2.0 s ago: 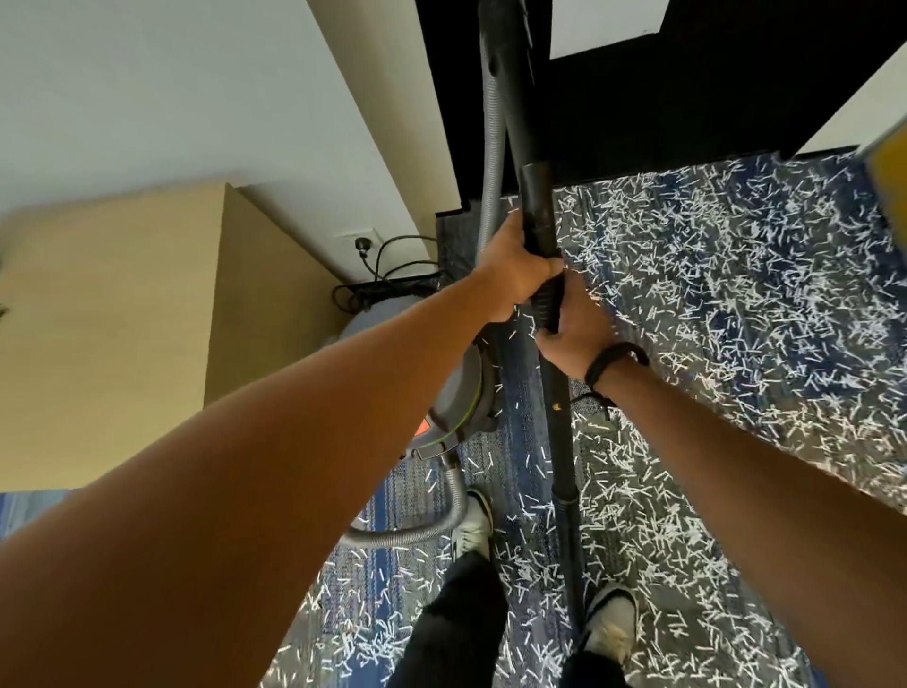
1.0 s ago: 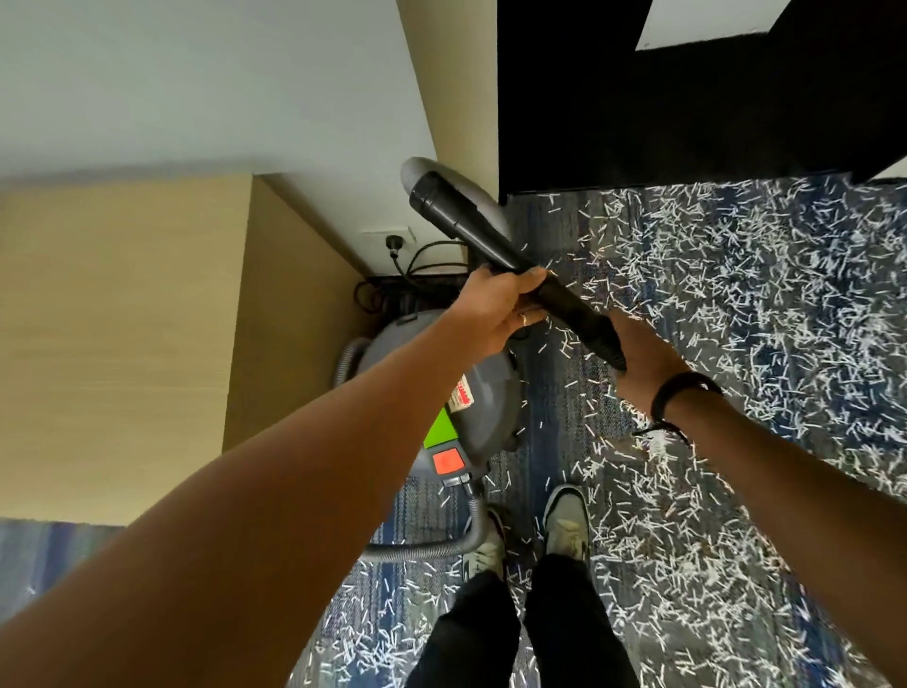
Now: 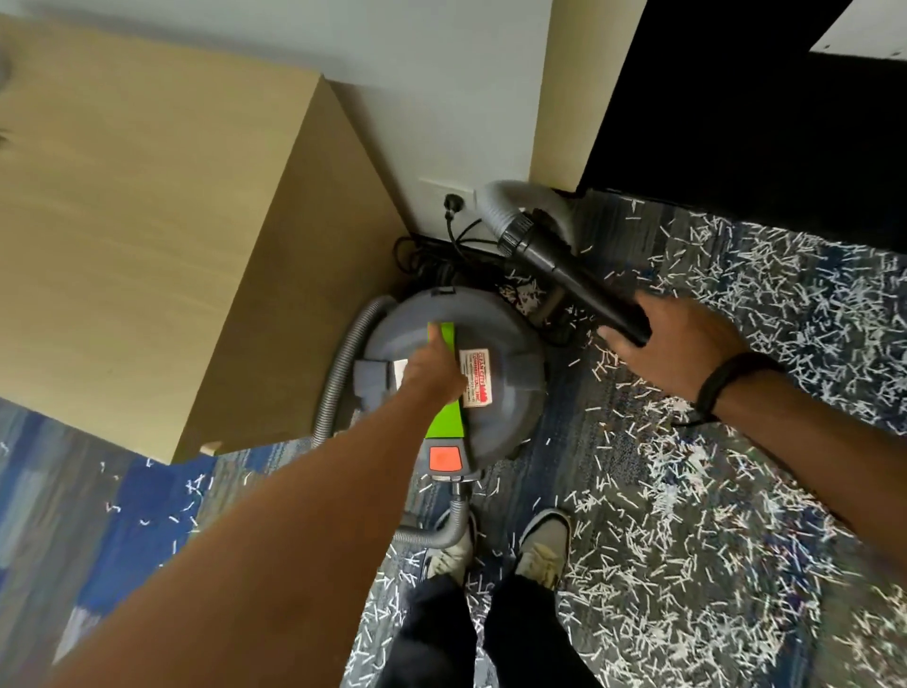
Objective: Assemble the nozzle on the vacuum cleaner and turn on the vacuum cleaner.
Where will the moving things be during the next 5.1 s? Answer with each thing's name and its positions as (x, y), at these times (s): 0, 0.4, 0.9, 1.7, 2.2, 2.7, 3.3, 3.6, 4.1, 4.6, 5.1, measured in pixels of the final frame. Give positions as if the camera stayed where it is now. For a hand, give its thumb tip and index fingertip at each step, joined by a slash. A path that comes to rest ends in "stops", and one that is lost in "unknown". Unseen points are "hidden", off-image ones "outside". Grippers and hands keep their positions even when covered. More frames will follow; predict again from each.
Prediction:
black vacuum wand with nozzle: (595, 295) (644, 279) (629, 302) (825, 211) outside (603, 369) (630, 414) (642, 434) (660, 464) (772, 539) (796, 564)
gray canister vacuum cleaner: (456, 380) (478, 411) (484, 429) (484, 429) (484, 429) (484, 429) (480, 418) (481, 431) (486, 454) (494, 456) (494, 456)
gray ribbed vacuum hose: (531, 199) (547, 195) (517, 239) (666, 57) (566, 150) (529, 268) (574, 266) (583, 274) (577, 273) (607, 293) (632, 298)
left hand: (458, 382)/(427, 321) (472, 415)/(452, 346) (504, 322)/(466, 261) (663, 127)/(646, 72) (575, 201)/(571, 163) (527, 340)/(528, 292) (528, 384)/(512, 334) (515, 403)/(522, 350) (521, 370)/(513, 370) (580, 306)/(597, 261) (608, 302)/(625, 259)
right hand: (604, 331)/(632, 330) (642, 316)/(661, 293) (641, 335)/(638, 291) (898, 223)/outside (605, 191)/(604, 62) (560, 360)/(543, 282) (560, 345)/(579, 305) (554, 353)/(582, 323) (572, 334)/(597, 320) (672, 398)/(667, 352) (669, 380)/(660, 399)

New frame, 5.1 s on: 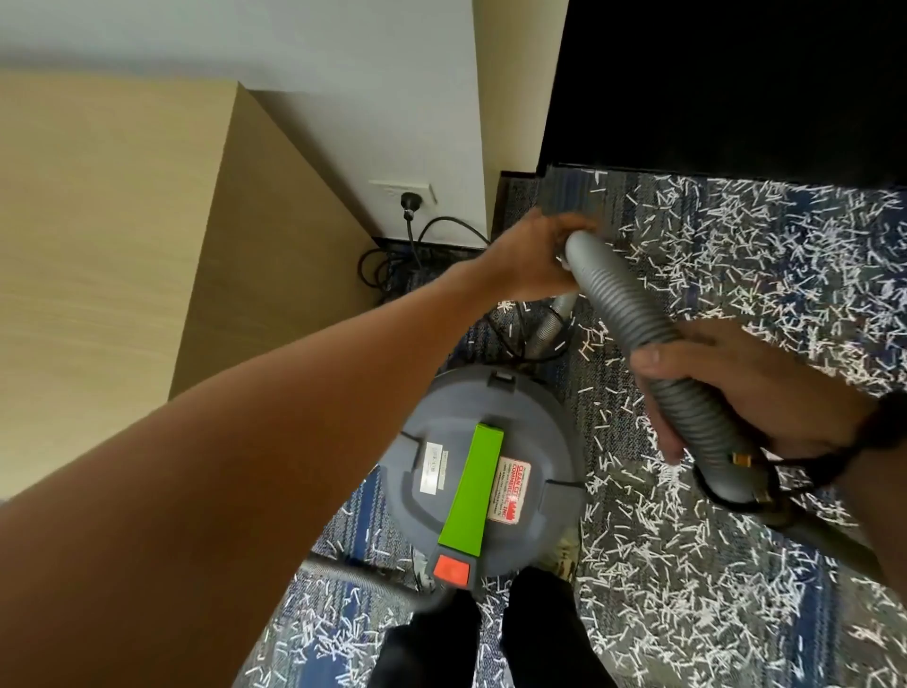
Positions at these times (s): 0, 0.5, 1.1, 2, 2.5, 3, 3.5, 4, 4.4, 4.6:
black vacuum wand with nozzle: (808, 528) (643, 523) (595, 366) (643, 415) (672, 444) stops
gray canister vacuum cleaner: (482, 475) (479, 479) (480, 482) (470, 464) (462, 469) (447, 490) (503, 470) (501, 453) (469, 466) (489, 462)
gray ribbed vacuum hose: (602, 281) (597, 340) (598, 260) (559, 280) (559, 280) (559, 280) (559, 280) (548, 290) (436, 336) (446, 328)
left hand: (580, 286)/(591, 237) (514, 367)/(499, 344) (433, 375)/(428, 384) (462, 360)/(464, 374) (458, 399)/(444, 372) (433, 385)/(429, 393) (431, 381)/(437, 378) (424, 386)/(421, 379) (409, 346)/(401, 331) (417, 335)/(402, 319)
right hand: (651, 377)/(645, 392) (538, 405)/(548, 412) (533, 299)/(570, 295) (460, 377)/(471, 371) (440, 526)/(467, 405) (446, 426)/(472, 410) (469, 366)/(476, 369) (460, 373)/(471, 368) stops

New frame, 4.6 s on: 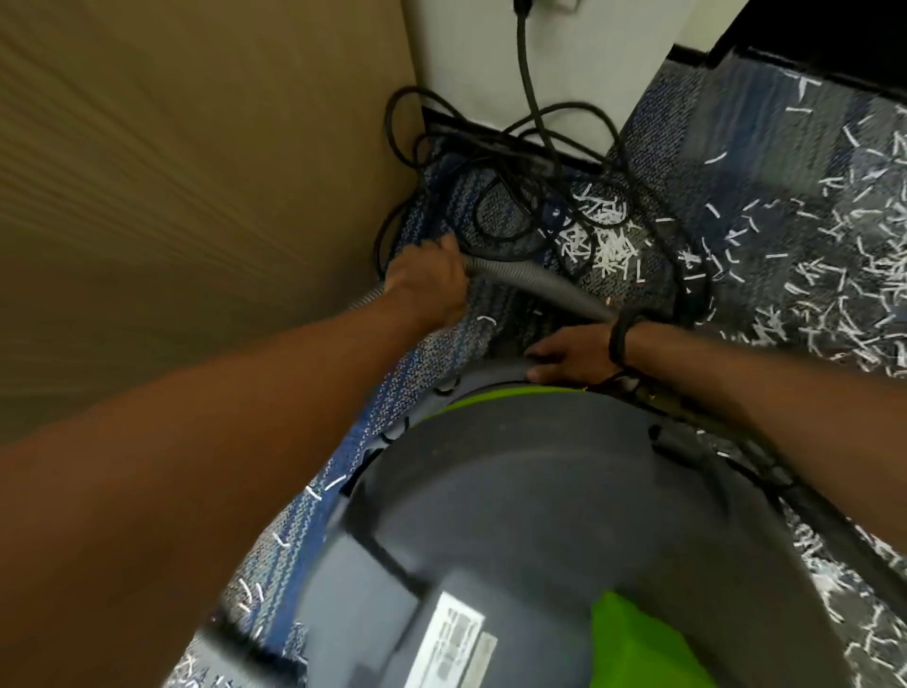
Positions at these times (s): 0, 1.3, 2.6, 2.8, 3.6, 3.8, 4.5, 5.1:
gray canister vacuum cleaner: (567, 553) (552, 644) stops
gray ribbed vacuum hose: (517, 277) outside hidden hidden hidden hidden hidden hidden
left hand: (460, 279)/(438, 247) outside unknown

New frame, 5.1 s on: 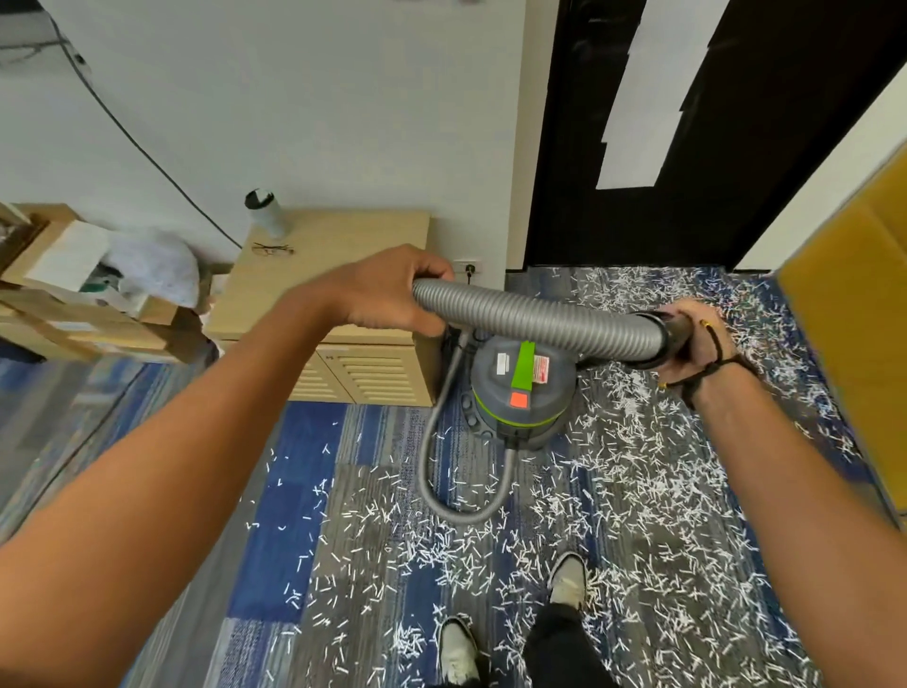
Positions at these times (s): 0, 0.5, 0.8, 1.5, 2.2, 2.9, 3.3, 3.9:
black vacuum wand with nozzle: (675, 335) (649, 296) (620, 283) (579, 254) (595, 280) (608, 236) (598, 240) (597, 245)
gray ribbed vacuum hose: (482, 308) (493, 280) (475, 265) (446, 241) (474, 228) (496, 192) (492, 191) (496, 176)
left hand: (433, 334)/(442, 312) (458, 288)/(470, 266) (454, 271)/(461, 252) (428, 244)/(437, 226) (474, 231)/(482, 201) (528, 159)/(506, 168) unknown
right hand: (654, 315)/(664, 315) (663, 280)/(672, 284) (633, 264)/(639, 269) (590, 238)/(596, 241) (612, 257)/(632, 253) (617, 203)/(620, 212) (603, 213)/(607, 218) (614, 219)/(627, 215)

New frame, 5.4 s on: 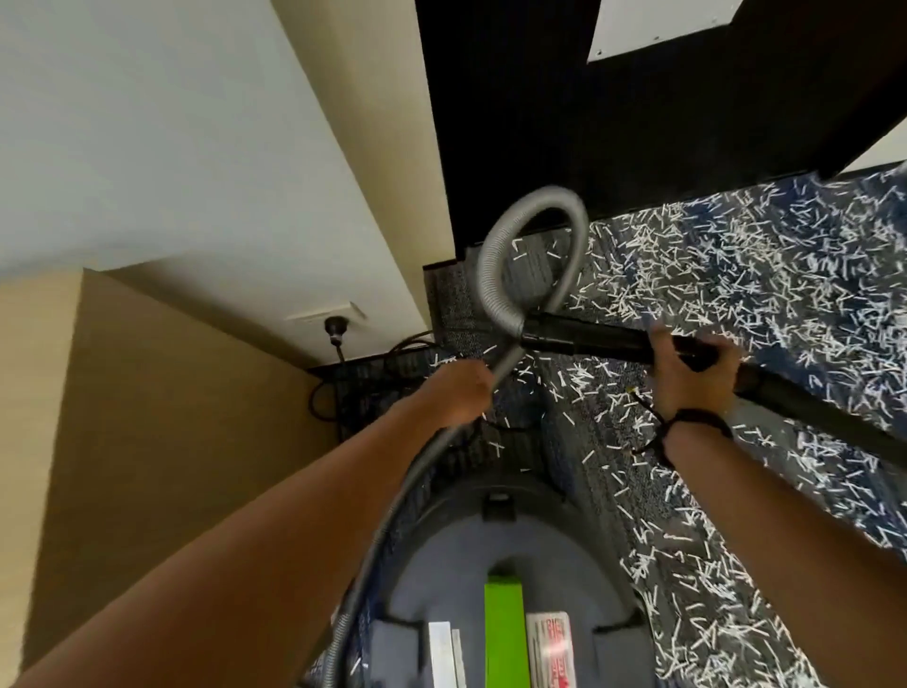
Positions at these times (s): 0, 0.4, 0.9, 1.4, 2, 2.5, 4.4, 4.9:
black vacuum wand with nozzle: (694, 355) (636, 335) (641, 347) (639, 372) (548, 394) (528, 385) hidden hidden
gray ribbed vacuum hose: (560, 291) (567, 295) (575, 288) (577, 282) (529, 305) (449, 418) hidden hidden
black power cord: (376, 386) (376, 386) (376, 386) (421, 359) (504, 325) (470, 310) (409, 422) (409, 422)
left hand: (479, 396)/(483, 405) (495, 388)/(490, 392) (576, 372)/(571, 374) (540, 346)/(552, 327) (506, 352)/(516, 337) (453, 347)/(449, 334) unknown
right hand: (655, 318)/(697, 339) (625, 341)/(636, 331) (636, 362)/(637, 334) (638, 392)/(632, 363) (502, 436)/(514, 382) (487, 392)/(511, 382) (563, 458)/(557, 374) unknown

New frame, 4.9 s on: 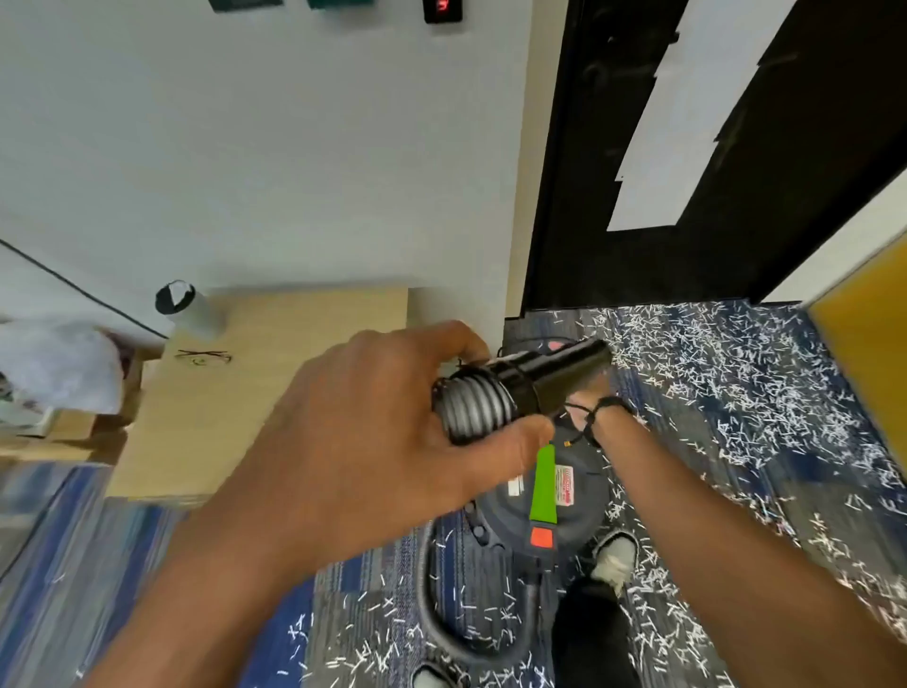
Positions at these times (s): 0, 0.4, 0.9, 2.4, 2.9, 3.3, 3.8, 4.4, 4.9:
black vacuum wand with nozzle: (567, 366) (562, 464) (658, 577) hidden outside outside (557, 594) (539, 486) (561, 423)
gray ribbed vacuum hose: (428, 582) outside outside hidden hidden outside (578, 492) (513, 383) (578, 286)
left hand: (568, 432)/(504, 379) outside/(480, 550) outside unknown
right hand: (546, 381)/(552, 368) (565, 402)/(564, 406) (626, 479)/(641, 475) outside outside outside (554, 561)/(559, 552) (550, 468)/(545, 466) (561, 422)/(557, 415)

